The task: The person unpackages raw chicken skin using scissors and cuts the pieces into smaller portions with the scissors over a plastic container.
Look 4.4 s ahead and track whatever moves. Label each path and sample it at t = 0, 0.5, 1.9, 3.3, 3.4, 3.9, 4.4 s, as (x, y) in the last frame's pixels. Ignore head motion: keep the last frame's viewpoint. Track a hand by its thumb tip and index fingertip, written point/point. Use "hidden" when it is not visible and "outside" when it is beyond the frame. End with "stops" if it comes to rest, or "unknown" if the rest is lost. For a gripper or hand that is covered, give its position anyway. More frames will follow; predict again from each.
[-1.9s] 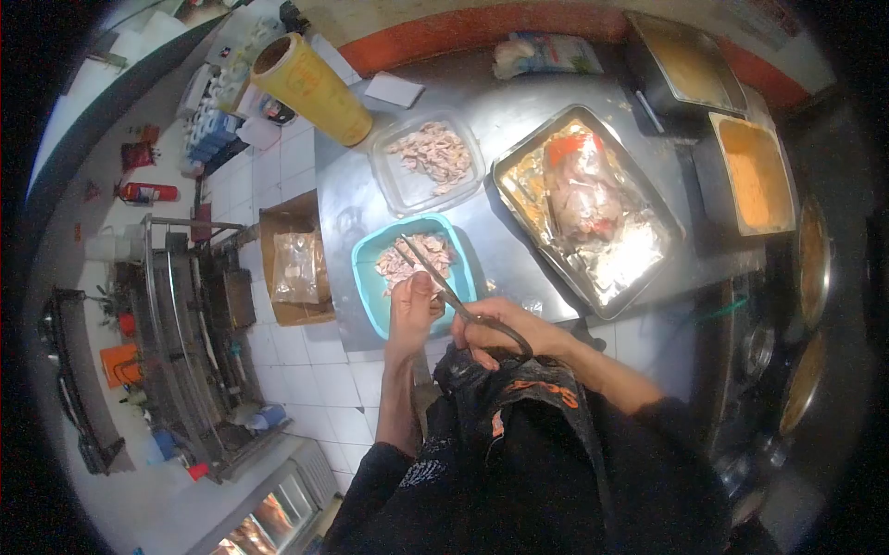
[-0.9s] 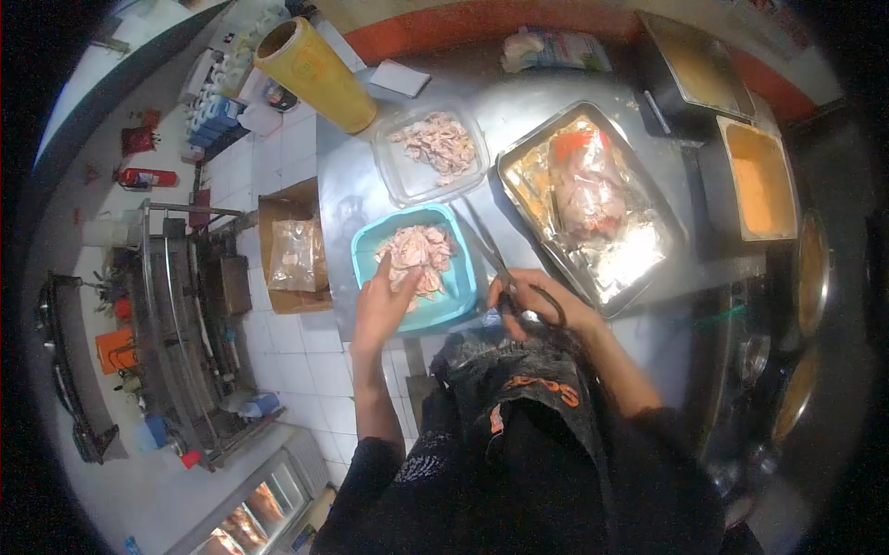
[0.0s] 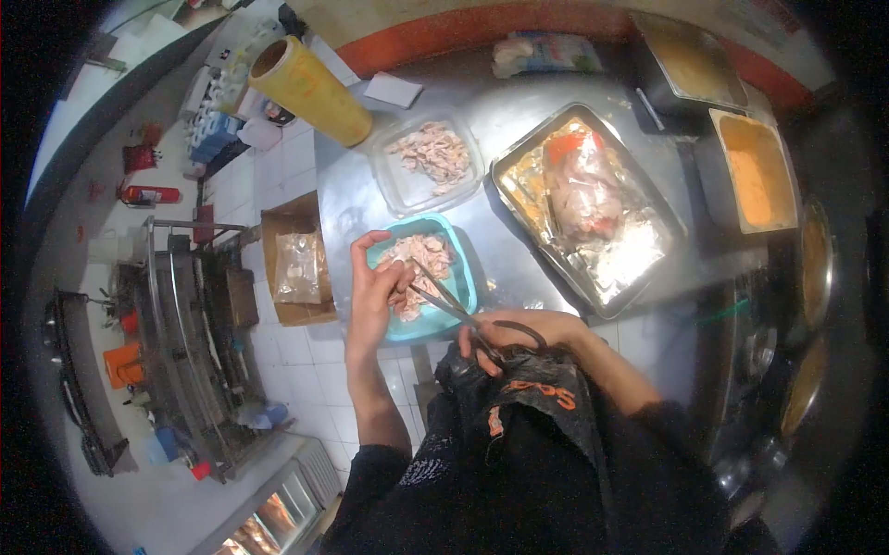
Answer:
large black-handled scissors: (460, 312) (446, 300) (452, 312) (677, 255) (685, 262) (678, 272) (677, 291)
piece of raw chicken skin: (403, 280) (399, 288) (440, 307) hidden hidden hidden hidden
left hand: (399, 263)/(387, 234) (413, 281)/(393, 243) (442, 315)/(443, 337) (566, 263)/(566, 250) (588, 261)/(591, 250) (598, 251)/(611, 221) (601, 220)/(596, 200)
right hand: (478, 327)/(472, 356) (458, 329)/(459, 344) (473, 343)/(472, 355) (688, 259)/(649, 243) (687, 261)/(658, 250) (669, 270)/(650, 268) (670, 289)/(652, 285)

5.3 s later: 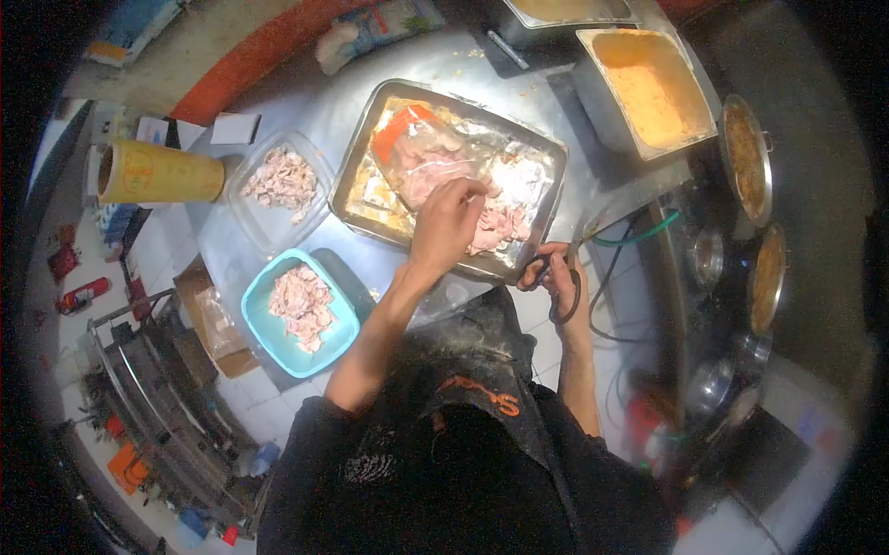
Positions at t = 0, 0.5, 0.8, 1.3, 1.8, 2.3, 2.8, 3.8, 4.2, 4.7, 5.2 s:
large black-handled scissors: (569, 254) (531, 240) (485, 220) (339, 251) (290, 277) (321, 336) (298, 351) (312, 321) (332, 337) (326, 352) (326, 359)
piece of raw chicken skin: (481, 203) (459, 216) (373, 248) (290, 303) (292, 310) (270, 319) (259, 334) (289, 329) (267, 326) (272, 343) (272, 352)
clump of raw chicken skins: (499, 226) (467, 230) stops
left hand: (481, 200)/(482, 187) (457, 223)/(448, 193) (369, 265)/(348, 234) (285, 314)/(263, 293) (304, 316)/(310, 295) (263, 317)/(251, 280) (261, 337)/(264, 309) (298, 333)/(273, 312) (264, 330)/(250, 309) (283, 350)/(262, 320) (284, 359)/(273, 323)
right hand: (558, 254)/(540, 250) (475, 263)/(497, 224) (438, 247)/(453, 223) (316, 302)/(329, 269) (285, 312)/(283, 279) (327, 356)/(341, 361) (307, 371)/(324, 375) (310, 333)/(328, 344) (340, 360)/(354, 360) (341, 378)/(347, 375) (351, 386)/(347, 382)

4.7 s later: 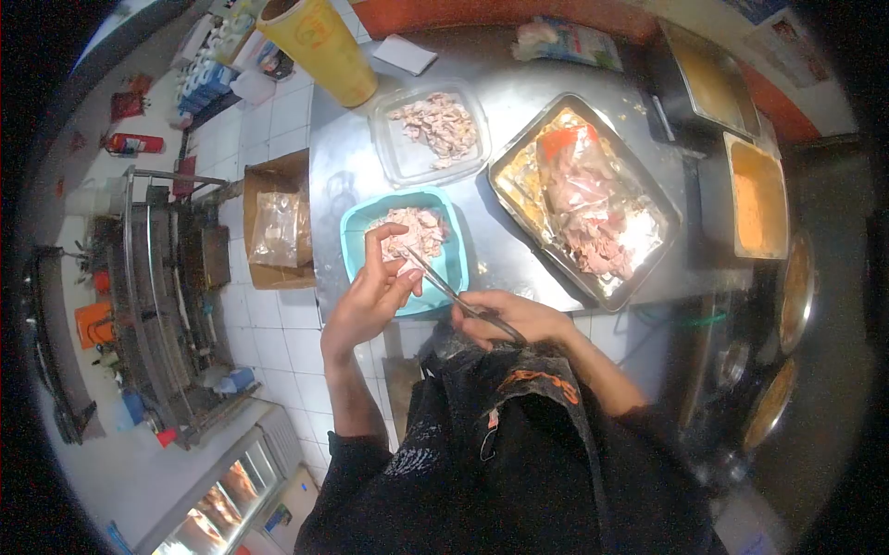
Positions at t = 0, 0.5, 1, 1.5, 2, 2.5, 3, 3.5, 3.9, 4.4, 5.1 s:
large black-handled scissors: (453, 296) (451, 302) (454, 291) (450, 297) (445, 300) (448, 301) (455, 294) (453, 301) (458, 294) (642, 260) (701, 300)
piece of raw chicken skin: (406, 261) (402, 269) (412, 266) (404, 267) (405, 277) (419, 290) (424, 275) (423, 286) (432, 293) hidden hidden
left hand: (417, 272)/(404, 232) (417, 282)/(416, 241) (419, 275)/(420, 299) (410, 263)/(423, 268) (405, 274)/(418, 296) (428, 299)/(436, 306) (423, 274)/(432, 281) (424, 283)/(432, 296) (434, 293)/(431, 297) (465, 251)/(457, 224) (619, 252)/(615, 249)
right hand: (460, 327)/(460, 328) (469, 339)/(460, 334) (471, 329)/(461, 332) (465, 329)/(459, 339) (460, 341)/(458, 344) (463, 341)/(464, 346) (475, 321)/(454, 339) (467, 340)/(465, 345) (472, 331)/(463, 337) (663, 259)/(611, 264) (708, 313)/(681, 296)

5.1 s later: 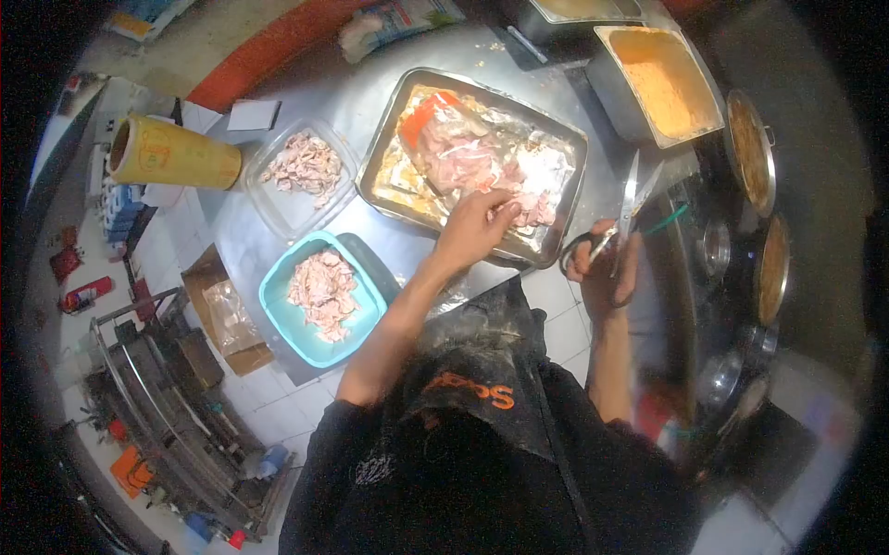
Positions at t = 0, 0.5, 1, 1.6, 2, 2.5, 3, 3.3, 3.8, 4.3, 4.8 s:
large black-handled scissors: (622, 225) (554, 191) (388, 218) (305, 255) (270, 306) (354, 301) (336, 322) (334, 326) (337, 328) (341, 330) (360, 304)
piece of raw chicken skin: (520, 208) (485, 213) (326, 282) (293, 312) (289, 326) (294, 304) (294, 307) (297, 313) (328, 324) (348, 338) (306, 316)
left hand: (514, 209)/(511, 207) (472, 194)/(493, 209) (306, 283)/(332, 288) (283, 325)/(305, 318) (278, 328)/(283, 306) (288, 314)/(292, 291) (302, 312)/(282, 273) (299, 317)/(298, 286) (319, 317)/(340, 337) (342, 330)/(359, 345) (322, 306)/(304, 302)
right hand: (637, 236)/(596, 229) (503, 221)/(527, 190) (363, 273)/(368, 222) (301, 308)/(305, 271) (291, 341)/(273, 310) (361, 323)/(369, 321) (349, 342)/(364, 346) (356, 352)/(364, 352) (358, 357)/(359, 356) (368, 358)/(370, 358) (372, 332)/(377, 329)

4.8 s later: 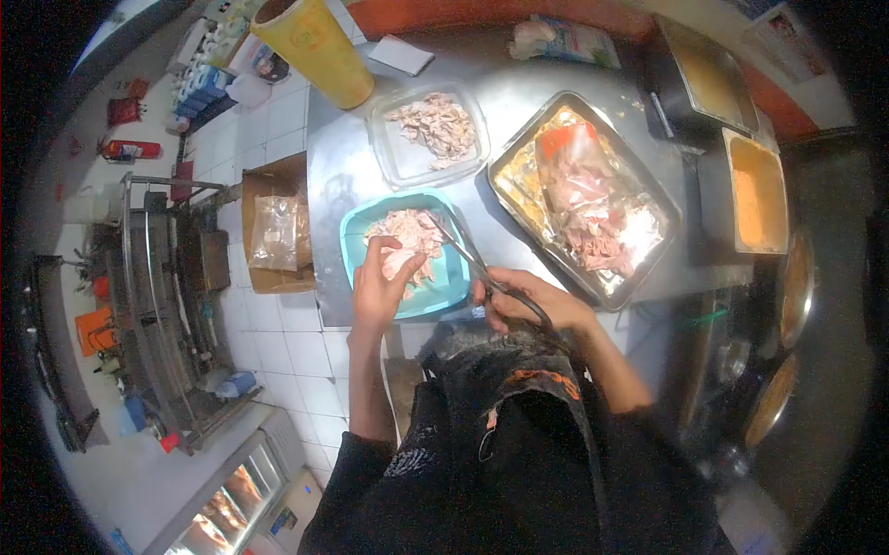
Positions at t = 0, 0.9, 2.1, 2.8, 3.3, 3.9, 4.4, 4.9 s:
large black-handled scissors: (481, 272) (453, 293) (453, 297) (450, 287) (446, 291) (457, 277) (481, 274) (465, 271)
piece of raw chicken skin: (397, 261) (403, 253) (404, 264) (416, 262) (412, 273) (439, 289) (390, 249) (388, 237)
left hand: (421, 259)/(400, 248) (422, 267)/(401, 223) (411, 260)/(410, 229) (419, 258)/(431, 253) (413, 268)/(433, 270) (451, 290)/(456, 306) (396, 253)/(390, 232) (392, 243)/(388, 218)
right hand: (486, 302)/(481, 302) (459, 327)/(462, 325) (468, 335)/(465, 333) (463, 329)/(463, 330) (462, 328)/(458, 331) (470, 300)/(463, 318) (489, 296)/(482, 308) (466, 295)/(462, 310)

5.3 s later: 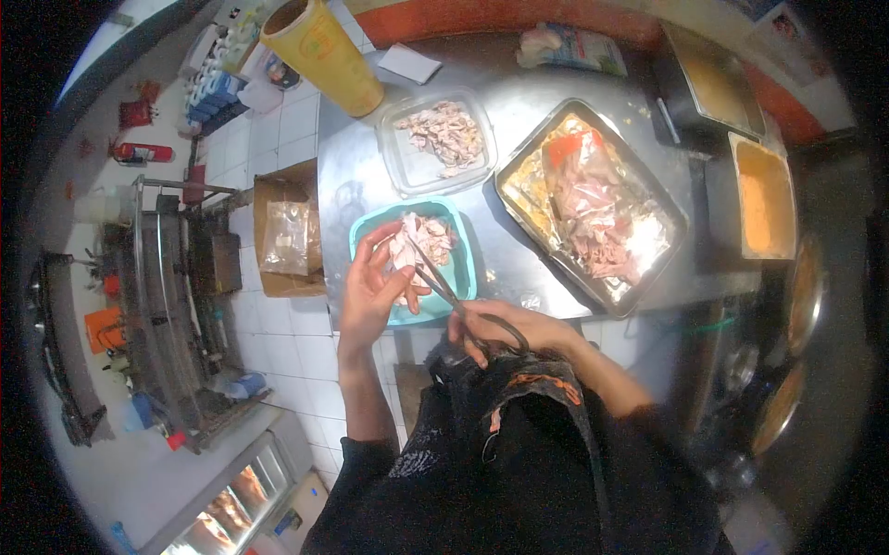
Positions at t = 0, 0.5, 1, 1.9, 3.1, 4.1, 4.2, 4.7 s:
large black-handled scissors: (450, 297) (446, 300) (446, 296) (485, 260) (458, 298) (452, 293) (451, 293) (457, 284)
piece of raw chicken skin: (406, 251) (394, 269) (410, 284) (415, 269) (406, 254) (416, 274) (416, 274) (434, 273)
left hand: (412, 268)/(399, 225) (406, 293)/(376, 224) (428, 303)/(383, 221) (427, 272)/(417, 244) (418, 265)/(389, 214) (420, 277)/(355, 216) (419, 278)/(380, 217) (430, 269)/(440, 280)
right hand: (464, 318)/(459, 341) (461, 329)/(460, 340) (459, 326)/(460, 339) (521, 275)/(480, 302) (469, 315)/(463, 338) (465, 329)/(465, 334) (464, 331)/(464, 334) (465, 320)/(461, 327)

